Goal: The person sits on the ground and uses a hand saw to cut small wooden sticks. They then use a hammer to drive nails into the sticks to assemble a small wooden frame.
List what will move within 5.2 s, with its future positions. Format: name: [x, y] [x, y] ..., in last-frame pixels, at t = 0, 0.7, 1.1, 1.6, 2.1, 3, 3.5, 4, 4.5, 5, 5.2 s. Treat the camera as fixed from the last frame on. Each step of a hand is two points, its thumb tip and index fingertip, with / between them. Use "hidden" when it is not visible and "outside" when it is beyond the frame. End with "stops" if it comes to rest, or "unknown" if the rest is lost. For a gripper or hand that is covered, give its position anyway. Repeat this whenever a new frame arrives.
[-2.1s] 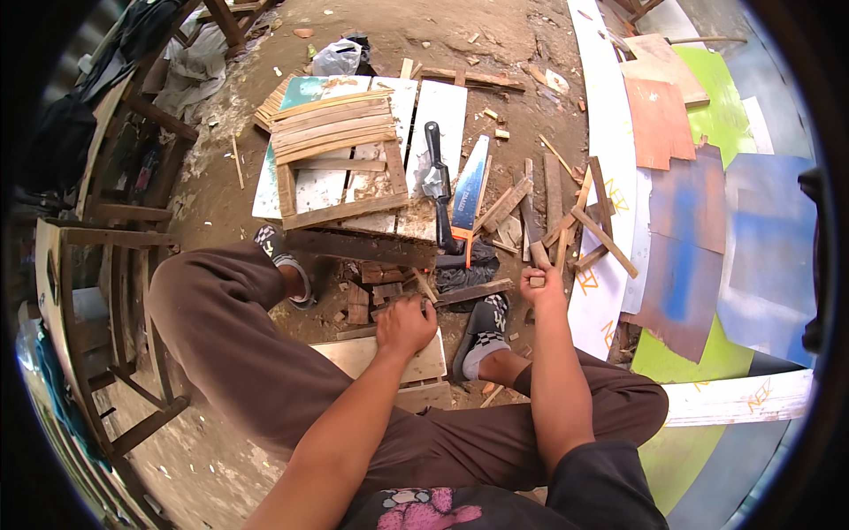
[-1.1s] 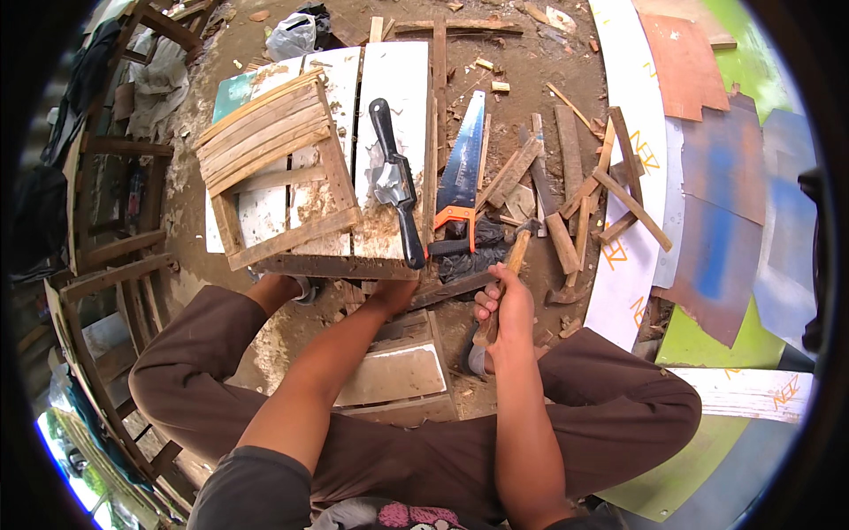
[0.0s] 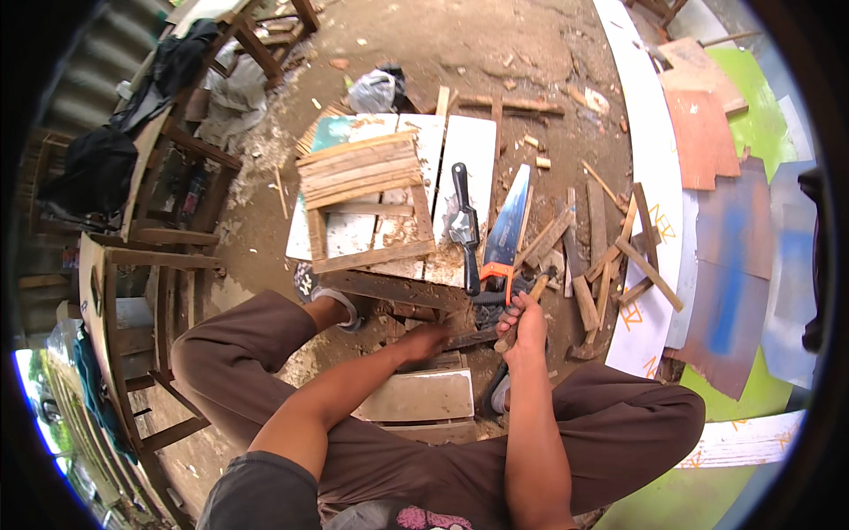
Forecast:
claw hammer with wooden handle: [532, 297] [624, 275] [578, 93] [540, 103] [554, 119] [550, 125] [471, 181] [451, 197] [450, 200] [444, 203] [443, 197]
left hand: [444, 346]/[449, 338] [333, 242]/[345, 228] [366, 144]/[368, 128] [409, 168]/[406, 157] [416, 182]/[414, 171] [415, 185]/[418, 175] [421, 188]/[417, 167] [421, 189]/[407, 170] stops
right hand: [522, 290]/[515, 297] [613, 279]/[587, 255] [543, 127]/[540, 128] [520, 127]/[516, 126] [536, 138]/[530, 136] [536, 140]/[530, 141] [485, 217]/[480, 193] [471, 239]/[461, 191] [472, 241]/[463, 193] [467, 245]/[456, 196] [464, 241]/[454, 189]

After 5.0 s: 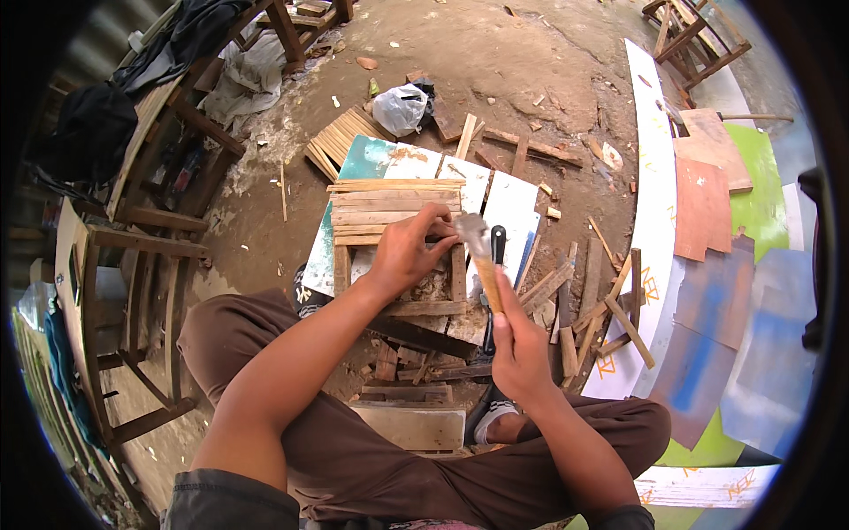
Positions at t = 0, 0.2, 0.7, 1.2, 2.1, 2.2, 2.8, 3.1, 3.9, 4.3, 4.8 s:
claw hammer with wooden handle: [487, 273] [492, 271] [502, 267] [492, 274] [492, 272] [492, 270] [496, 270] [497, 271] [495, 274] [483, 276] [529, 281]
left hand: [452, 239]/[443, 217] [452, 239]/[444, 216] [458, 239]/[453, 224] [458, 239]/[454, 229] [448, 244]/[452, 233] [448, 245]/[452, 234] [442, 246]/[447, 233] [440, 245]/[445, 235] stops
right hand: [501, 317]/[501, 269] [503, 317]/[505, 267] [509, 308]/[512, 268] [501, 312]/[503, 269] [504, 311]/[504, 268] [504, 310]/[506, 267] [509, 311]/[511, 269] [509, 312]/[510, 271] [505, 311]/[508, 268] [497, 315]/[498, 270] [518, 320]/[527, 271]

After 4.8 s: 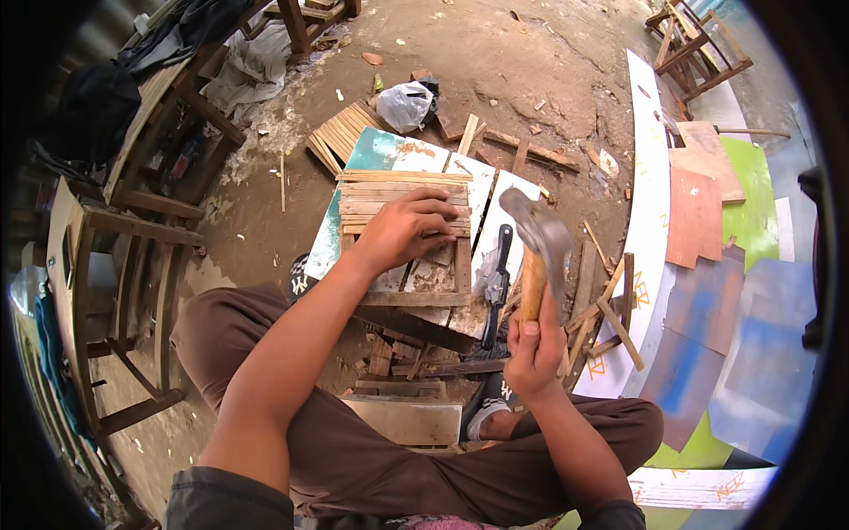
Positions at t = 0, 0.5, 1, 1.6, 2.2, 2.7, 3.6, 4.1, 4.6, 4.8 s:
claw hammer with wooden handle: [533, 276] [497, 268] [498, 269] [536, 248] [726, 362] [686, 380] [688, 338] [686, 341] [681, 340] [678, 338]
left hand: [445, 240]/[446, 232] [445, 241]/[438, 226] [425, 232]/[443, 203] [417, 221]/[434, 207] [495, 358]/[500, 351] [451, 366]/[459, 348] [437, 357]/[447, 341] [428, 353]/[448, 343] [428, 354]/[442, 340] [424, 352]/[434, 340]
right hand: [521, 314]/[532, 266] [505, 310]/[508, 271] [509, 303]/[513, 262] [543, 282]/[544, 245] [746, 357]/[731, 328] [701, 369]/[687, 353] [703, 326]/[684, 316] [700, 330]/[679, 317] [696, 329]/[675, 319] [693, 329]/[671, 316]

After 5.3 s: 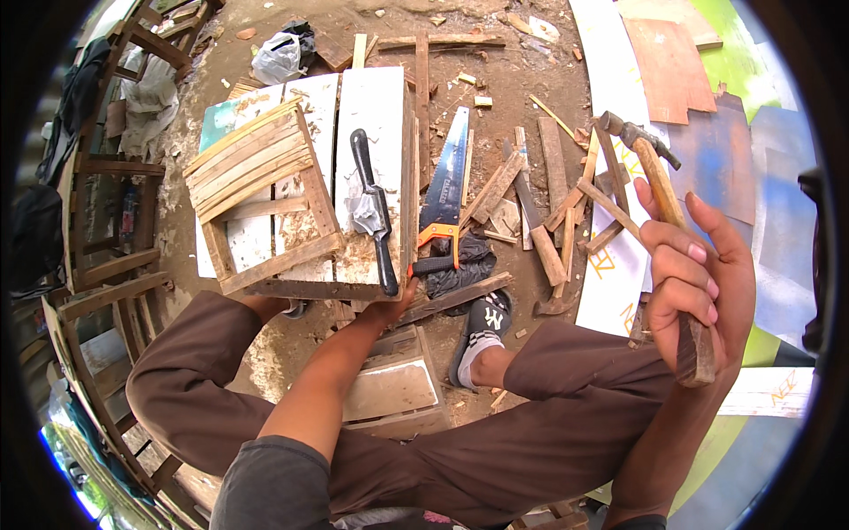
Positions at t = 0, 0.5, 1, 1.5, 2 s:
claw hammer with wooden handle: [670, 219] [644, 212] [640, 206] [606, 167] [410, 178]
left hand: [413, 288]/[409, 278] [420, 284]/[416, 274] [404, 296]/[401, 293] [333, 341]/[339, 331] [160, 234]/[174, 220]
right hand: [694, 198]/[642, 181] [671, 196]/[614, 180] [672, 186]/[615, 173] [636, 107]/[557, 99] [378, 119]/[360, 142]

